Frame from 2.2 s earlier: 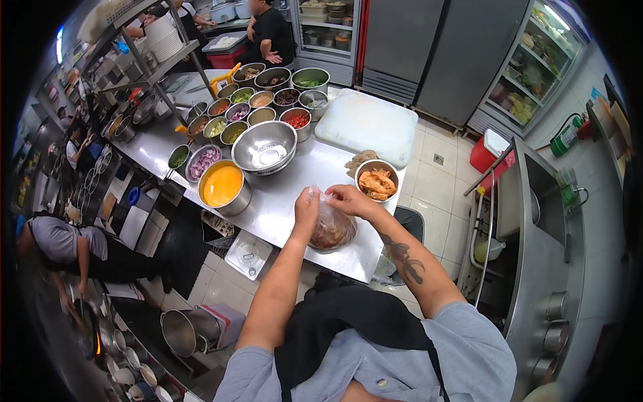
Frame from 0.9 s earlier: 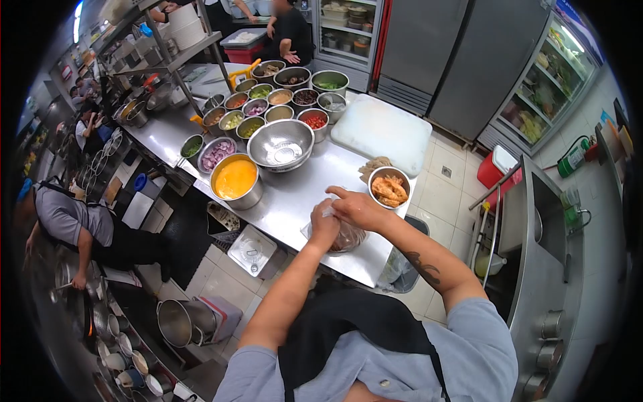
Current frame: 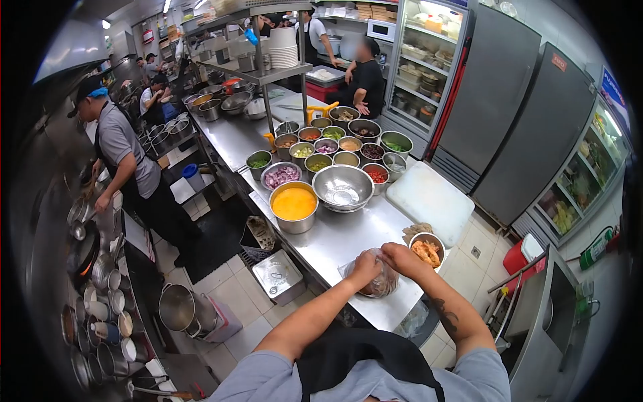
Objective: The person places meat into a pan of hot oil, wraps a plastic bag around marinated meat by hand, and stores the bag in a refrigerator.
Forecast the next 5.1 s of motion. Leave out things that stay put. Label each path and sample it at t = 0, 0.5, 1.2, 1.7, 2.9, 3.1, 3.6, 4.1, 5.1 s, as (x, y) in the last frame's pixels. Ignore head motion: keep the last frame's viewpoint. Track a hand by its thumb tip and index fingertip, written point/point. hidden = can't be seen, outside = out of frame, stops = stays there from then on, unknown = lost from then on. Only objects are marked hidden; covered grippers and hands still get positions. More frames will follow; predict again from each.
left hand: (379, 261)/(380, 256) (380, 262)/(382, 251) (381, 265)/(378, 262) (380, 264)/(374, 257) (382, 265)/(380, 260) (377, 260)/(375, 261) (376, 263)/(373, 262) (361, 266)/(358, 265) (371, 250)/(372, 249)
right hand: (381, 257)/(384, 254) (385, 254)/(388, 252) (387, 262)/(386, 268) (382, 261)/(385, 267) (386, 262)/(383, 262) (384, 265)/(380, 264) (394, 261)/(387, 257) (401, 264)/(402, 264) (382, 256)/(382, 255)

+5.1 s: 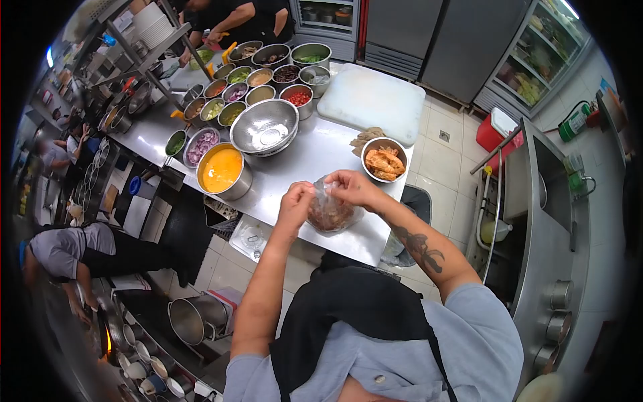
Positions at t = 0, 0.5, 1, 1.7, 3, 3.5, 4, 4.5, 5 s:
clear plastic bag of marinated meat: (331, 211) (333, 211) (338, 207) (336, 210) (325, 221) (325, 217) (322, 218) (326, 208) (313, 209)
left hand: (312, 189)/(314, 186) (328, 190)/(329, 188) (330, 185)/(329, 185) (331, 192)/(329, 191) (329, 190)/(330, 198) (330, 194)/(326, 201) (327, 189)/(326, 193) (306, 181)/(305, 186) (297, 230)/(298, 227)
right hand: (328, 190)/(329, 187) (329, 184)/(326, 176) (340, 188)/(339, 179) (336, 184)/(334, 177) (330, 206)/(338, 203) (335, 210)/(340, 207) (330, 207)/(334, 205) (346, 210)/(346, 203) (327, 212)/(331, 201)

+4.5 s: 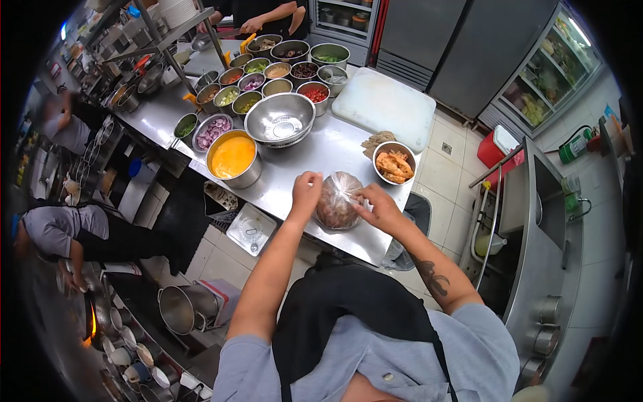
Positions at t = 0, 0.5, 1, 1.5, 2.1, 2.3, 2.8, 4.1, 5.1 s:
clear plastic bag of marinated meat: (339, 203) (330, 203) (330, 205) (419, 269) (493, 278) (517, 284) (536, 238) (547, 169) (545, 140)
solid gray refrigerator door: (488, 52) (488, 52) (488, 52) (488, 52) (488, 52) (488, 52) (488, 52) (488, 52) (523, 36)
left hand: (320, 175)/(317, 180) (306, 223)/(307, 220) (303, 239)/(319, 244) (417, 267)/(430, 275) (435, 234)/(434, 240) (457, 214)/(455, 217) (417, 239)/(410, 241) (498, 76)/(495, 74) (529, 55)/(527, 54)
right hand: (359, 206)/(360, 199) (339, 207)/(343, 197) (349, 222)/(354, 217) (460, 285)/(464, 288) (515, 283)/(515, 285) (536, 281)/(537, 281) (554, 234)/(555, 235) (558, 162)/(559, 162) (555, 133)/(555, 133)

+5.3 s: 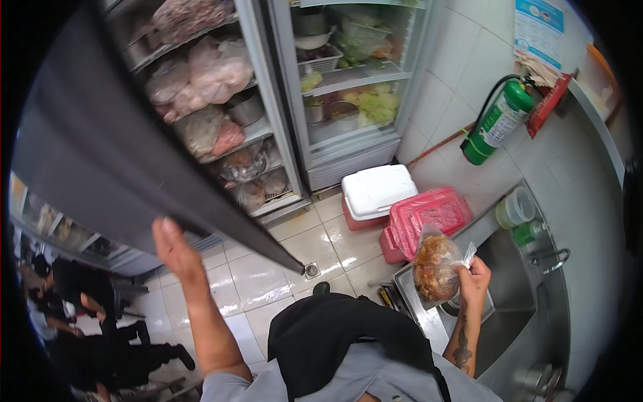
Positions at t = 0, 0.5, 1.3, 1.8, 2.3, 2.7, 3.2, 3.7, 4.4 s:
clear plastic bag of marinated meat: (437, 266) (379, 252) (329, 242) (314, 245) (274, 185) (274, 185) (274, 185) (274, 185) hidden
solid gray refrigerator door: (106, 161) (104, 233) (122, 243) (159, 270) (169, 294) (168, 281) (138, 259) (108, 248) (165, 127)
left hand: (167, 220)/(175, 219) (87, 318)/(87, 304) (133, 331)/(140, 322) (132, 323)/(134, 318) (130, 336)/(132, 332) (129, 324)/(132, 322) (137, 328)/(138, 324) (188, 348)/(197, 334) (255, 388)/(256, 390)
right hand: (458, 267)/(460, 264) (390, 249)/(391, 249) (324, 241)/(326, 241) (305, 234)/(308, 236) (277, 191)/(280, 189) (295, 233)/(298, 227) (319, 260)/(321, 257) (267, 266)/(257, 259) (292, 224)/(296, 226)

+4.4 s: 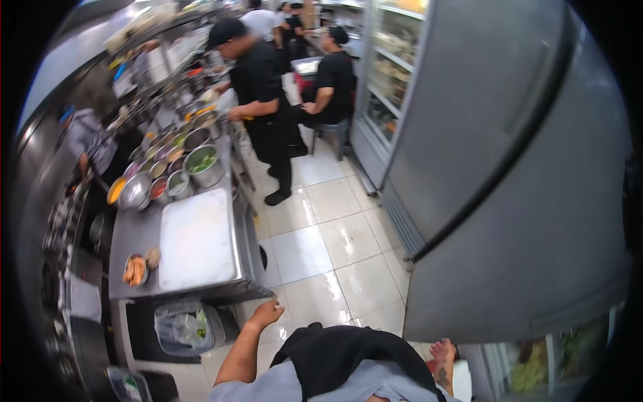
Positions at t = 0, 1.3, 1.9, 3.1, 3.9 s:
solid gray refrigerator door: (548, 236) (473, 273) (473, 273) (473, 273) hidden
small steel bowl of orange meat pieces: (136, 270) (136, 270) (136, 270) (135, 269) (82, 276)
left hand: (283, 308)/(277, 305) (257, 387)/(258, 389) outside (126, 391)/(129, 393) (90, 362)/(94, 366)
right hand: (445, 338)/(441, 340) (375, 311)/(376, 311) (258, 317)/(260, 315) (146, 270)/(150, 277) (88, 278)/(90, 279)

